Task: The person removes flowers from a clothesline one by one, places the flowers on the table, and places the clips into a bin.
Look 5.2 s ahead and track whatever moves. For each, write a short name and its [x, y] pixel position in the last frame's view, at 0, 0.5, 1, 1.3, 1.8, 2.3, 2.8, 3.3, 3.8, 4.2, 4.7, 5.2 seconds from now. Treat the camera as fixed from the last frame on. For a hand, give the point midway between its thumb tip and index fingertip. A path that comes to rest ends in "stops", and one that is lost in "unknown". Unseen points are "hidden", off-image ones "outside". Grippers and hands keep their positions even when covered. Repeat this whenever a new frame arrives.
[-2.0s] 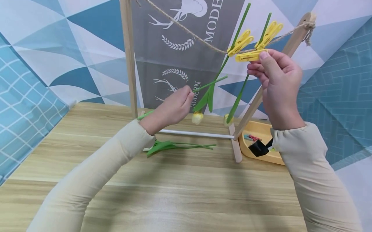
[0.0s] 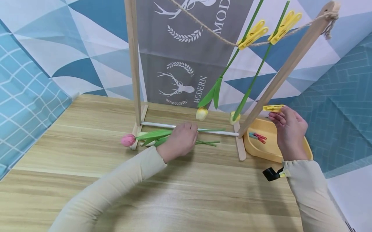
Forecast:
pink tulip: [170, 132] [170, 136] [172, 138] [172, 139] [173, 141] [175, 142] [174, 143] [173, 145] [173, 147] [172, 150] stops
yellow clothespin: [274, 108] [273, 116] [274, 122] [274, 124] [276, 128] [276, 132] [272, 132] [266, 134] [262, 134] stops
left hand: [192, 133] [192, 138] [191, 142] [191, 144] [192, 145] [191, 148] [191, 151] [190, 151] stops
right hand: [279, 105] [278, 113] [279, 119] [278, 123] [282, 127] [281, 131] [277, 131] [269, 132] [266, 133] [265, 136] [265, 136] [268, 134]

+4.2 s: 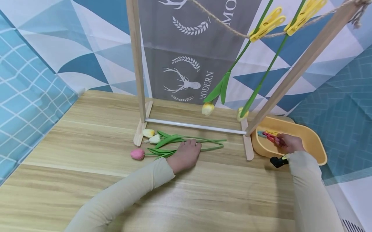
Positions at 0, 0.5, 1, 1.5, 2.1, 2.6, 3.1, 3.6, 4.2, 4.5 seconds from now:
pink tulip: [174, 152] [173, 152] [173, 152] [179, 160] stops
left hand: [194, 151] [194, 151] [194, 152] [193, 153] [192, 144] [190, 132] [191, 121] [193, 112] [195, 104] [195, 101]
right hand: [275, 135] [275, 136] [278, 134] [279, 128] [267, 128] [258, 126] [249, 122] [247, 110] [246, 104] [247, 100]

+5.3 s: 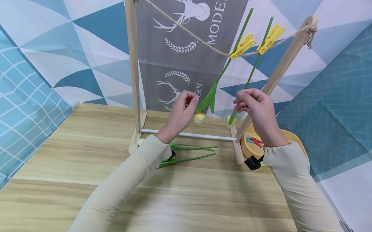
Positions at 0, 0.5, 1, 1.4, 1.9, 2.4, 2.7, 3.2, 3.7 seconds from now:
left hand: [194, 98] [197, 91] [199, 83] [204, 76] [210, 70] [217, 66] [220, 64] [227, 59] [229, 59]
right hand: [236, 93] [238, 81] [246, 62] [250, 47] [254, 37] [250, 33] [248, 32] [243, 34] [245, 37]

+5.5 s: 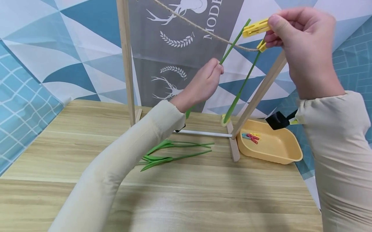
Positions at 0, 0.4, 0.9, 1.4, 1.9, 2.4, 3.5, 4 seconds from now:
yellow tulip: [206, 84] [200, 88] [185, 101] [178, 114] [172, 126] [169, 134] [164, 147] [163, 151]
yellow clothespin: hidden [266, 35] [271, 59] [263, 83] [259, 100] [259, 108] [260, 122] [260, 125]
left hand: [218, 69] [214, 79] [208, 97] [201, 116] [193, 127] [188, 136] [183, 150] [182, 153]

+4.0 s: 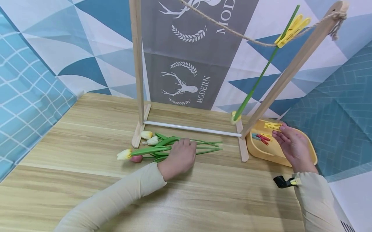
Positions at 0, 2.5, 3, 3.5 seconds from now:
yellow tulip: [170, 148] [170, 161] [170, 162] [169, 165]
yellow clothespin: [273, 126] hidden hidden [280, 137]
left hand: [190, 151] [186, 165] stops

